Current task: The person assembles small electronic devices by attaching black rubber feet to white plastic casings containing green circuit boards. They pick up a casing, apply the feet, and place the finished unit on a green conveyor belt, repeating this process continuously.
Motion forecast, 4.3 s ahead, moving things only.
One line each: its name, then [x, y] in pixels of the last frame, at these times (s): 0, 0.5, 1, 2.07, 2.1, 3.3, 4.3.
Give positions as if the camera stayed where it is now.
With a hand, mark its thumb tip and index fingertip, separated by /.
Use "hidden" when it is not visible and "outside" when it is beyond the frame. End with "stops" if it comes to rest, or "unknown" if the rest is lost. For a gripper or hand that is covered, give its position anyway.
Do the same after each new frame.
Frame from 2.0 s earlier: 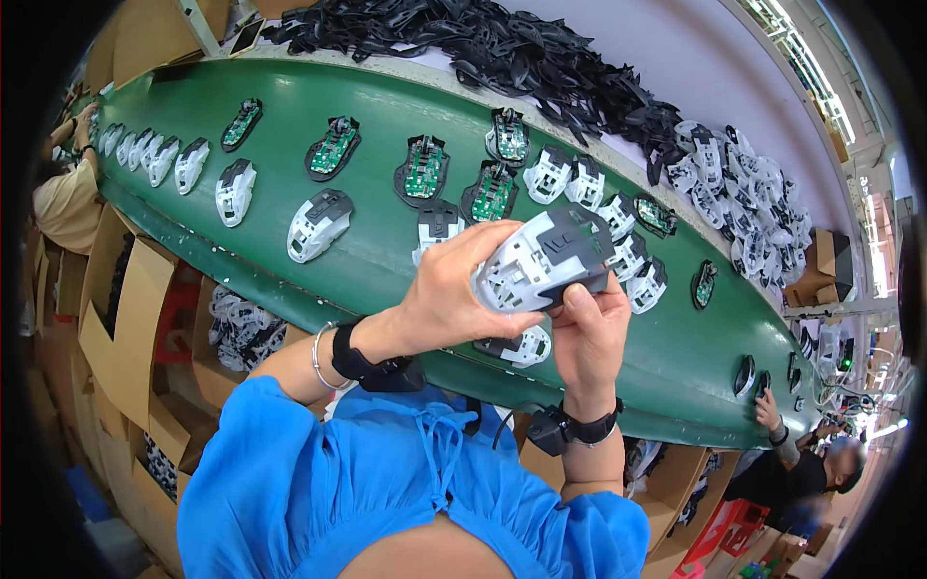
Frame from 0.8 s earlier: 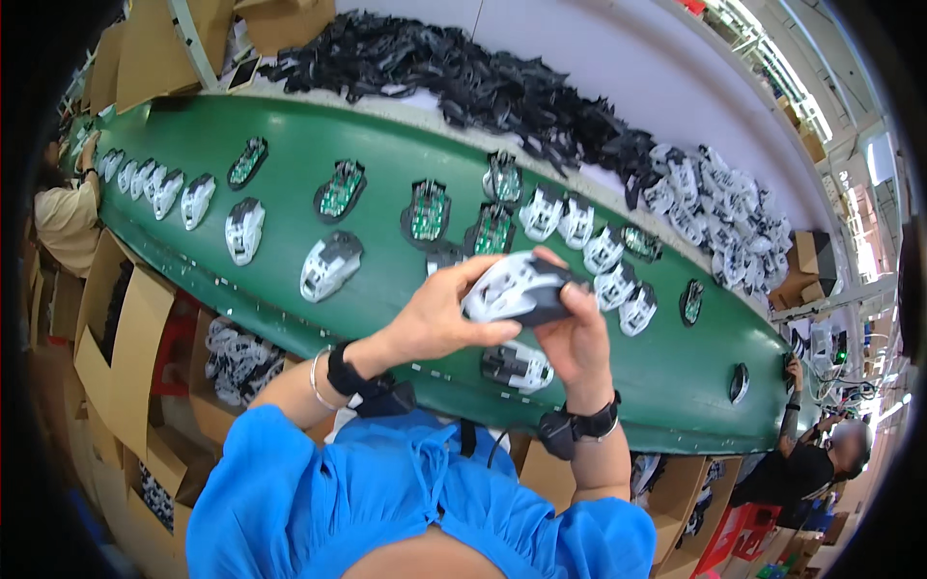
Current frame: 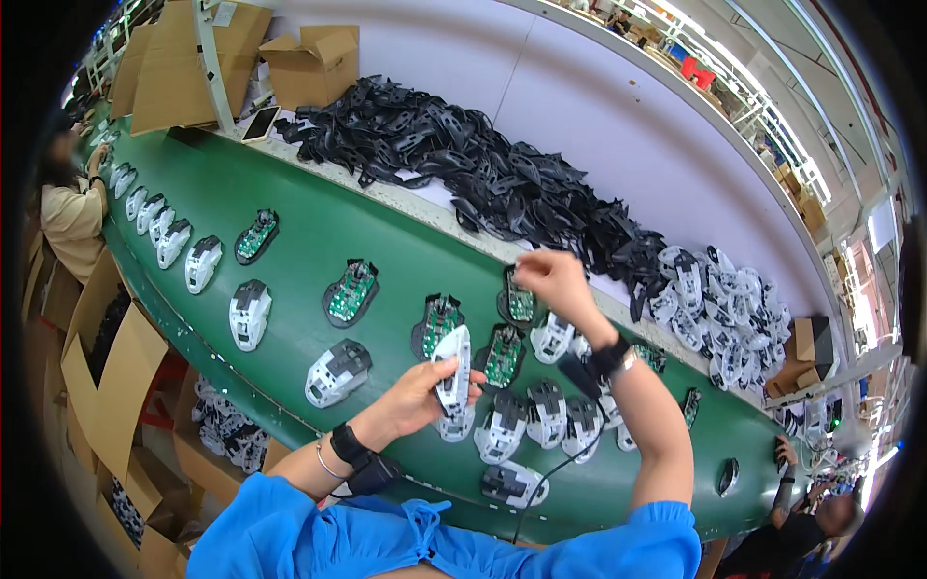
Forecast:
white and black mouse shell: [452, 371] [427, 346] [462, 429] [591, 423] [585, 413] [546, 396] [534, 453]
black side grip piece: hidden [531, 206] [484, 361] [655, 380] [658, 382] [586, 404] [542, 484]
left hand: [451, 359]/[471, 365] [435, 361]/[443, 346] [443, 460]/[465, 400] [586, 457]/[588, 398] [590, 442]/[585, 389] [552, 427]/[521, 353] [516, 497]/[538, 407]
right hand: [519, 277]/[520, 260] [528, 203]/[531, 212] [501, 364]/[500, 356] [645, 397]/[646, 382] [653, 394]/[652, 376] [576, 430]/[592, 394] [537, 494]/[562, 397]

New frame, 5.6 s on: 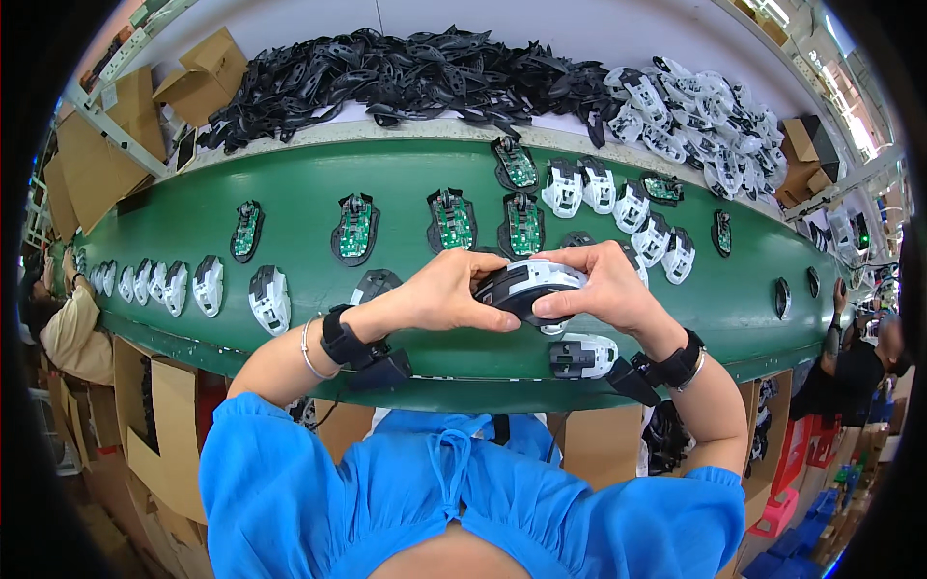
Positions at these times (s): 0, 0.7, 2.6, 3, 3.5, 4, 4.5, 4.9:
white and black mouse shell: [530, 289] [746, 281] [743, 304] stops
bunch of white mouse shells: hidden hidden [662, 237] [665, 239] [690, 246] [647, 261] [610, 218] hidden
white and black mouse shell: [582, 356] [582, 356] [582, 356] [582, 356] [600, 360] [518, 335] hidden hidden
left hand: [513, 330]/[518, 285] [591, 332]/[610, 314] [318, 563]/[330, 558] [578, 392]/[593, 347] [578, 374]/[604, 333] [498, 352]/[528, 321] [522, 350]/[532, 315] [547, 332]/[544, 294]
right hand: [540, 311]/[537, 271] [745, 282]/[749, 283] [647, 230]/[680, 235] [661, 251]/[678, 231] [678, 258]/[709, 238] [634, 290]/[671, 242] [620, 264]/[650, 220] [607, 259]/[645, 204]

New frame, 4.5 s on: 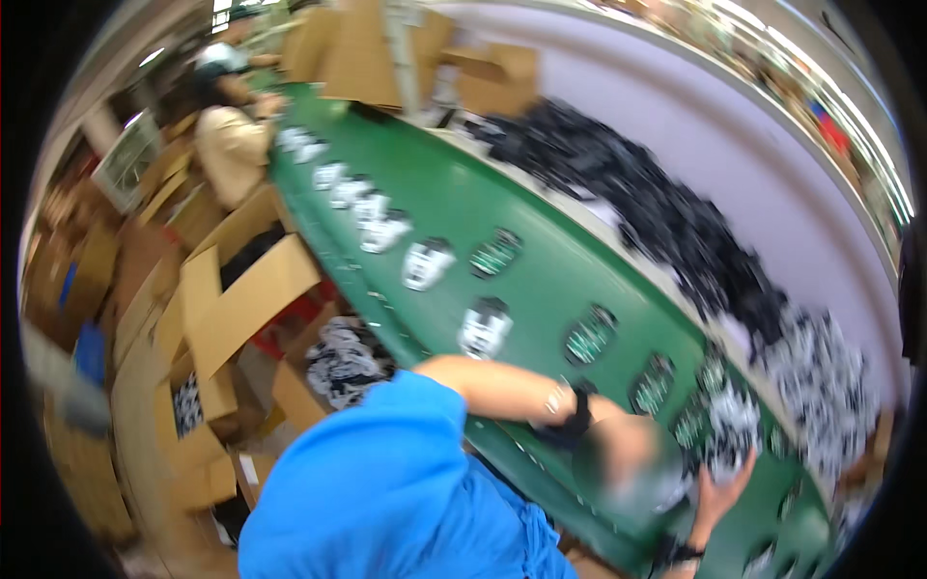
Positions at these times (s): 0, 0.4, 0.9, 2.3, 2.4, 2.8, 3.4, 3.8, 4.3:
bunch of white mouse shells: [729, 431] hidden hidden [355, 361] [352, 350] hidden hidden hidden hidden
bunch of white mouse shells: [735, 411] [735, 411] [735, 411] [735, 411] [735, 411] [735, 411] [735, 411] [735, 411] [754, 423]
left hand: [605, 490]/[627, 468] [624, 488]/[642, 458] [635, 484]/[649, 453] [318, 373]/[345, 363] [318, 366]/[345, 372] [391, 394]/[402, 396] [459, 432]/[468, 423] [594, 511]/[610, 498] [744, 421]/[752, 400]
right hand: [710, 470]/[753, 449] [707, 461]/[759, 435] [745, 465]/[768, 442] [376, 335]/[377, 344] [376, 330]/[392, 345] [385, 394]/[386, 377] [753, 421]/[748, 389] [787, 511]/[788, 495] [751, 418]/[768, 424]

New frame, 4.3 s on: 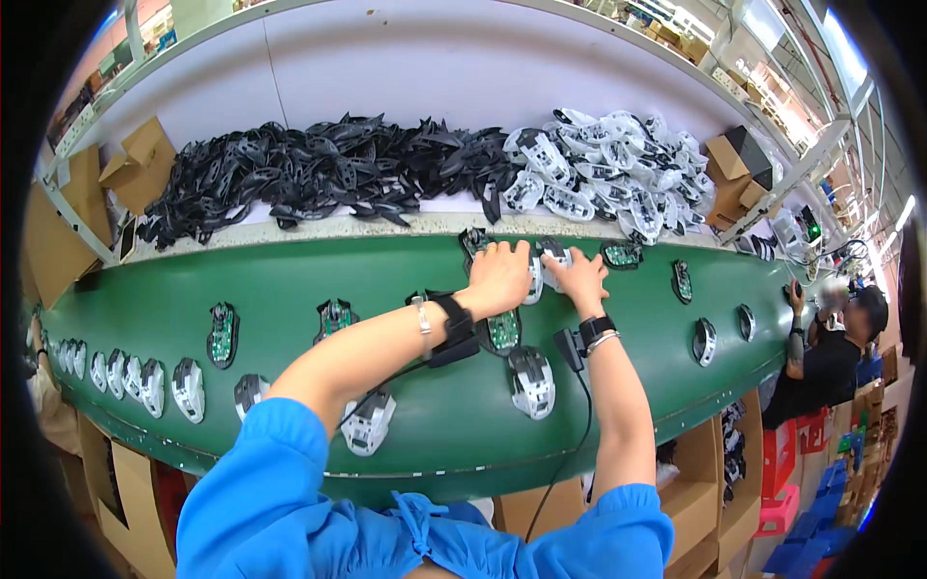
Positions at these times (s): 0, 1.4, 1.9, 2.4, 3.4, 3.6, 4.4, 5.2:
bunch of white mouse shells: [545, 268] hidden [374, 437] [365, 415] [207, 443] [167, 497] [200, 469] hidden
left hand: [527, 278]/[520, 252] [559, 430]/[580, 401] [366, 414]/[392, 397] [338, 394]/[353, 390] [183, 470]/[194, 432] [164, 531]/[160, 502] [188, 483]/[188, 471] [188, 504]/[185, 501]
right hand: [546, 262]/[576, 250] [600, 389]/[585, 357] [529, 416]/[516, 381] [464, 386]/[441, 360] [239, 426]/[217, 407] [168, 476]/[171, 467] [199, 449]/[211, 453] [226, 526]/[217, 508]

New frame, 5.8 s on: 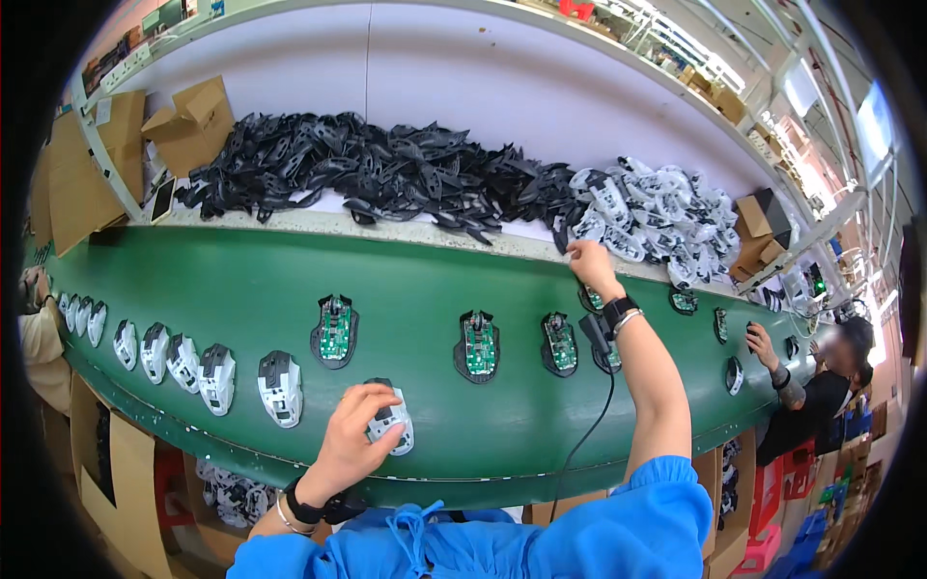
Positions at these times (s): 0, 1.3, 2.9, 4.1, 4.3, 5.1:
white and black mouse shell: [388, 417] [388, 403] [368, 371] [366, 412] [365, 430] [327, 354]
black side grip piece: [562, 239] [485, 421] [398, 373] [390, 439] [385, 461] hidden
left hand: [396, 429]/[393, 404] [405, 431]/[368, 390] [399, 421]/[350, 356] [371, 474]/[347, 384] [363, 489]/[342, 397] [310, 355]/[346, 350]
right hand: [572, 262]/[568, 249] [486, 422]/[495, 416] [404, 382]/[408, 369] [382, 458]/[357, 339] [381, 473]/[352, 368] [340, 361]/[312, 318]

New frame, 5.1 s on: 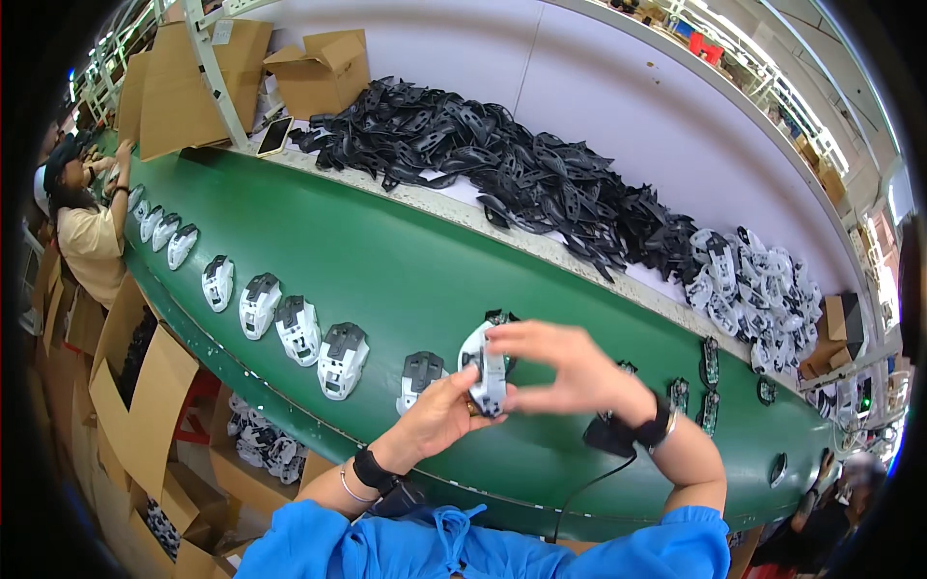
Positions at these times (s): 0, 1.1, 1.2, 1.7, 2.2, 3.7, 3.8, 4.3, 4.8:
white and black mouse shell: [484, 368] [470, 375] [473, 376] [515, 420] [506, 415] [507, 380] [505, 376] [514, 378] [498, 401]
black side grip piece: hidden [520, 352] [517, 371] [547, 419] [544, 416] [547, 407] [548, 402] [552, 397] [523, 426]
left hand: [473, 368]/[501, 367] [455, 400]/[492, 331] [465, 406]/[495, 330] [515, 443]/[537, 382] [504, 433]/[527, 377] [478, 390]/[490, 352] [481, 394]/[486, 347] [516, 429]/[478, 336] [502, 449]/[476, 363]
right hand: [511, 386]/[496, 339] [558, 365]/[546, 350] [544, 396]/[540, 374] [551, 404]/[545, 381] [560, 408]/[562, 389] [553, 414]/[569, 397] [552, 410]/[568, 393] [538, 413]/[558, 397] [529, 432]/[563, 365]

